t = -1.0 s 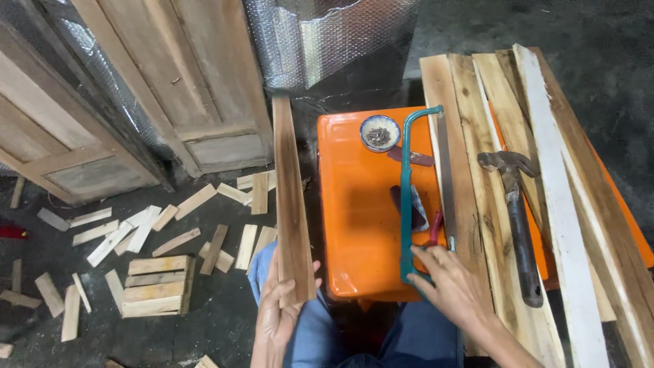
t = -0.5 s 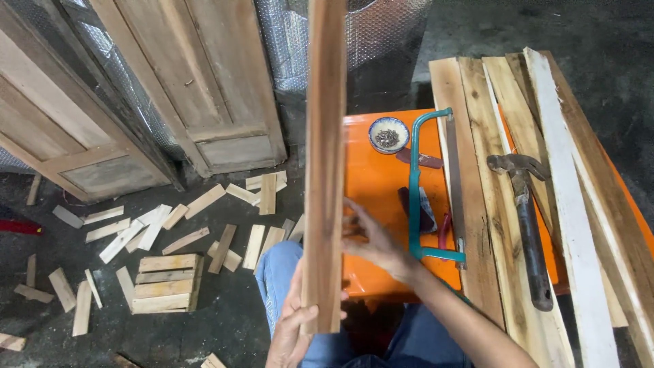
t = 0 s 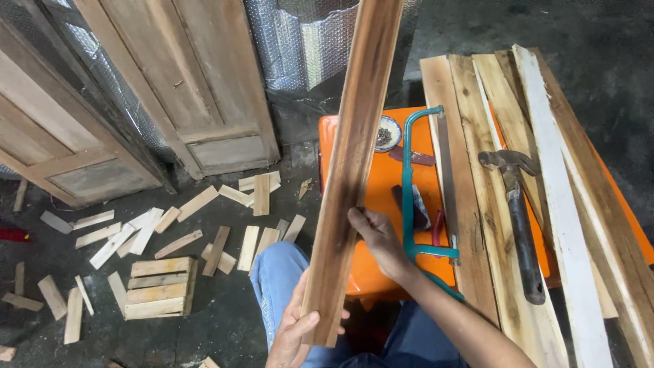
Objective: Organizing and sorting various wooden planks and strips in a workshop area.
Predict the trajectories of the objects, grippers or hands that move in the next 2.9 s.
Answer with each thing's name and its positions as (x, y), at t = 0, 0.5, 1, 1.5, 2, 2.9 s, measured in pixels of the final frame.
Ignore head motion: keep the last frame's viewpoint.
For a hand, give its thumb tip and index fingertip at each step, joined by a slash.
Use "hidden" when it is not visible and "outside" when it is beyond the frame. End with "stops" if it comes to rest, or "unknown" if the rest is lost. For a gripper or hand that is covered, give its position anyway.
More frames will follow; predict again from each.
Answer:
long brown wooden plank: (353, 153) (350, 165) (338, 162) (345, 163) (344, 166) (364, 175)
teal hacksaw: (408, 204) (408, 204) (408, 204) (409, 201) (497, 201) (510, 206)
left hand: (319, 311)/(313, 265) (297, 316)/(295, 272) (291, 313)/(287, 270) (295, 311)/(291, 269) (288, 307)/(284, 268) (291, 307)/(295, 268)
right hand: (351, 213)/(370, 232) (393, 242)/(389, 243) (411, 234)/(425, 234) (431, 287)/(413, 247) (517, 283)/(502, 248) (398, 231)/(405, 204)

